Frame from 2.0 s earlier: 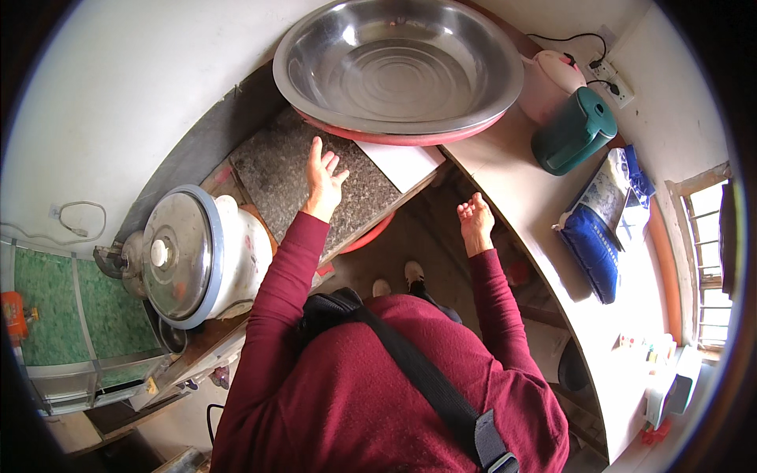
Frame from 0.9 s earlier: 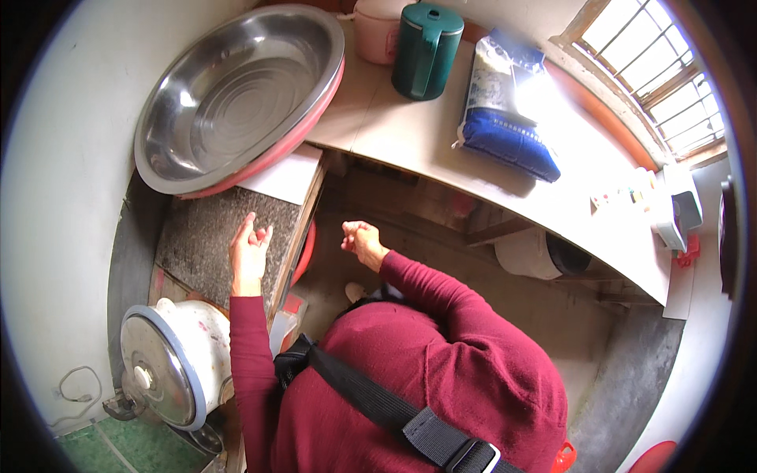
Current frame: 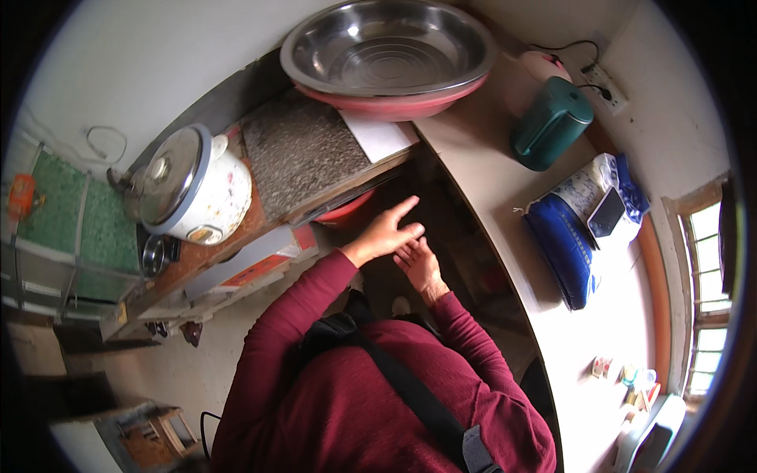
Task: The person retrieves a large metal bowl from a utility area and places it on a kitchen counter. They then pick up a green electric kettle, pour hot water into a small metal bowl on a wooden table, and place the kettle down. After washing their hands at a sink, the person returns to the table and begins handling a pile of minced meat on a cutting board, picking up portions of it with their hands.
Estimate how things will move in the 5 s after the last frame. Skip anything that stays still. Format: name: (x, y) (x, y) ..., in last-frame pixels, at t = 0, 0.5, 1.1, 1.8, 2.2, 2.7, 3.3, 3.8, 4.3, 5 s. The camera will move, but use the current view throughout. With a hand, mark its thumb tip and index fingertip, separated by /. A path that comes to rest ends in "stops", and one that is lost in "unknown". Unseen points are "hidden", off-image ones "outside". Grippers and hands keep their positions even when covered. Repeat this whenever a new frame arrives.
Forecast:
left hand: (423, 231)/(419, 198) (377, 304)/(385, 274) (265, 360)/(265, 337) (236, 368)/(232, 352) (238, 360)/(234, 345) (244, 366)/(241, 353) (259, 377)/(257, 367) (270, 377)/(270, 364) (270, 372)/(268, 358) (271, 369)/(269, 355)
right hand: (427, 238)/(410, 237) (461, 222)/(433, 212) (331, 334)/(329, 337) (302, 329)/(303, 331) (297, 317)/(299, 320) (297, 324)/(299, 326) (311, 336)/(310, 338) (324, 341)/(322, 342) (328, 338)/(327, 339) (333, 335)/(332, 335)

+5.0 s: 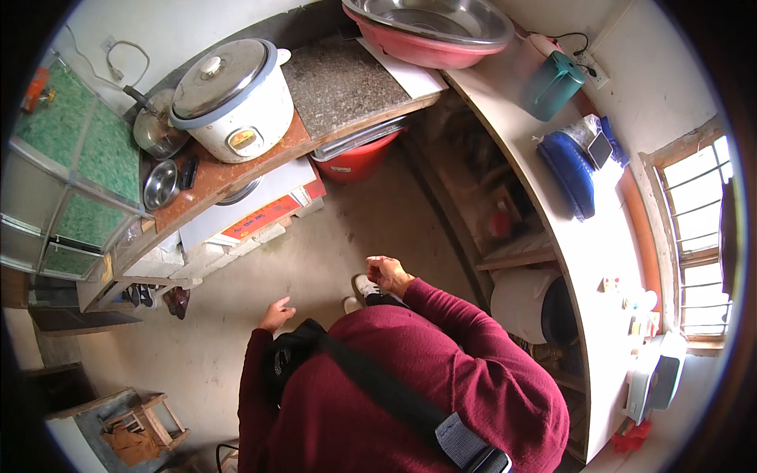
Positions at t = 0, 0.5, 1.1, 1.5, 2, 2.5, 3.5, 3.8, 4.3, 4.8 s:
left hand: (294, 311)/(288, 298) (292, 309)/(285, 298) (288, 309)/(282, 297) (288, 303)/(282, 292) (313, 243)/(303, 237) (341, 209)/(328, 206) (338, 201)/(325, 200) (340, 198)/(327, 196) (343, 192)/(335, 189) (370, 162)/(363, 155)
right hand: (369, 260)/(369, 260) (365, 255)/(365, 256) (359, 256)/(360, 256) (360, 260)/(360, 261) (377, 212)/(377, 214) (391, 186)/(390, 188) (401, 112)/(397, 121) (402, 117)/(399, 125) (441, 91)/(438, 88) (543, 79)/(563, 85)

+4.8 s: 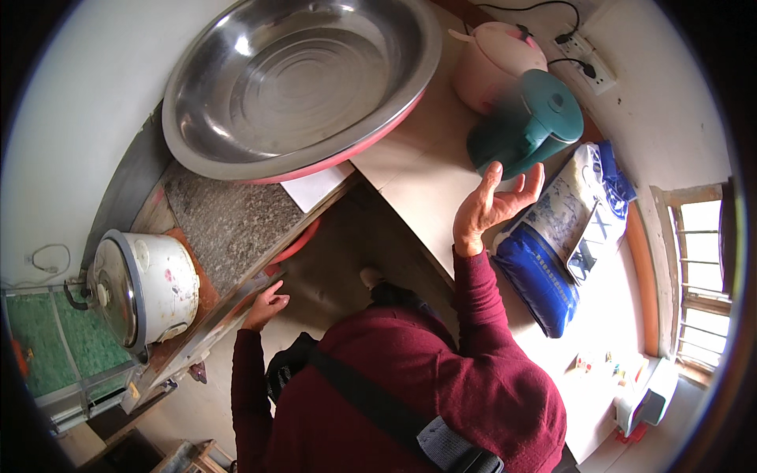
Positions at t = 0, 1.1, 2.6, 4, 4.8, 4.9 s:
green electric kettle: (526, 124) (524, 126) (519, 156) (398, 213) stops
left hand: (287, 301)/(281, 282) (295, 288)/(291, 268) (245, 189)/(266, 181) (227, 171)/(246, 162) (239, 158)/(257, 147) (242, 156)/(262, 145)
right hand: (496, 163)/(535, 165) (518, 138)/(514, 144) (546, 226)/(536, 238) (457, 298)/(474, 309) (451, 304)/(460, 305) (448, 303)/(458, 304)

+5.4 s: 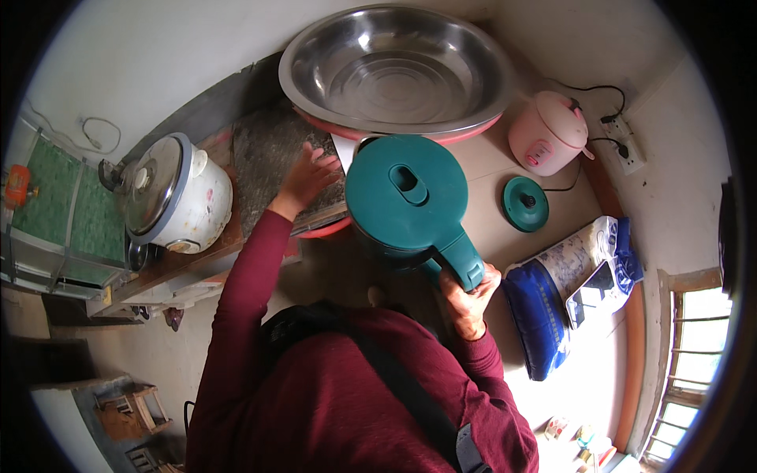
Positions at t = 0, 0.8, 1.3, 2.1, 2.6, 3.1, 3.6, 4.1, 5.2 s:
green electric kettle: (406, 203) (208, 291) (156, 428) outside outside outside outside outside hidden
small metal bowl: (138, 255) (138, 255) (138, 255) (138, 255) (138, 255) (138, 255) (138, 255) (138, 255) (114, 308)
left hand: (316, 169)/(328, 157) (186, 335)/(190, 326) (208, 467)/(208, 461) outside outside outside (319, 454)/(325, 450) (148, 292)/(169, 291) (97, 339)/(95, 328)
right hand: (443, 275)/(447, 273) (259, 298)/(274, 295) (165, 414)/(168, 413) outside outside outside outside outside unknown

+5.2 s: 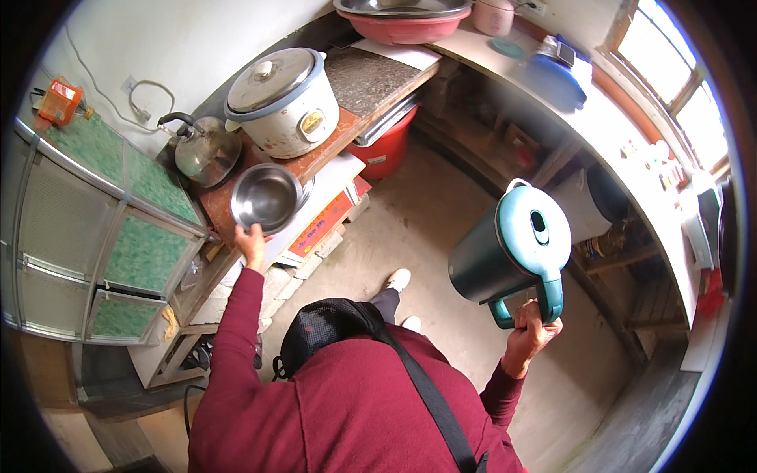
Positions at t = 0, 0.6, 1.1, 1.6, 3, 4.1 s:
green electric kettle: (511, 246) (508, 405) outside outside outside outside
small metal bowl: (265, 199) (456, 230) (512, 455) outside outside outside
left hand: (257, 224)/(251, 218) (424, 214)/(452, 208) (510, 422)/(518, 419) outside outside outside/(477, 469)
right hand: (530, 306)/(529, 315) (465, 461)/(459, 466) outside outside outside outside

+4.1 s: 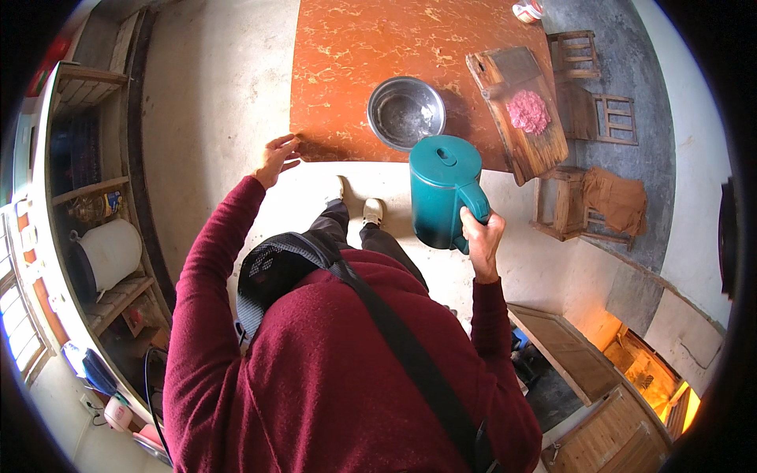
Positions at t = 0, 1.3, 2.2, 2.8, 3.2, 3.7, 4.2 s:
green electric kettle: (445, 192) (443, 191) (444, 190) (468, 79) outside outside outside
left hand: (297, 142)/(294, 137) (283, 135)/(284, 130) (285, 128)/(287, 122) (277, 128)/(278, 122) (254, 149)/(254, 145) (256, 174)/(253, 171) (258, 168)/(255, 166)
right hand: (465, 210)/(467, 221) (463, 207)/(465, 219) (467, 224)/(467, 231) (512, 151)/(517, 165) outside outside outside

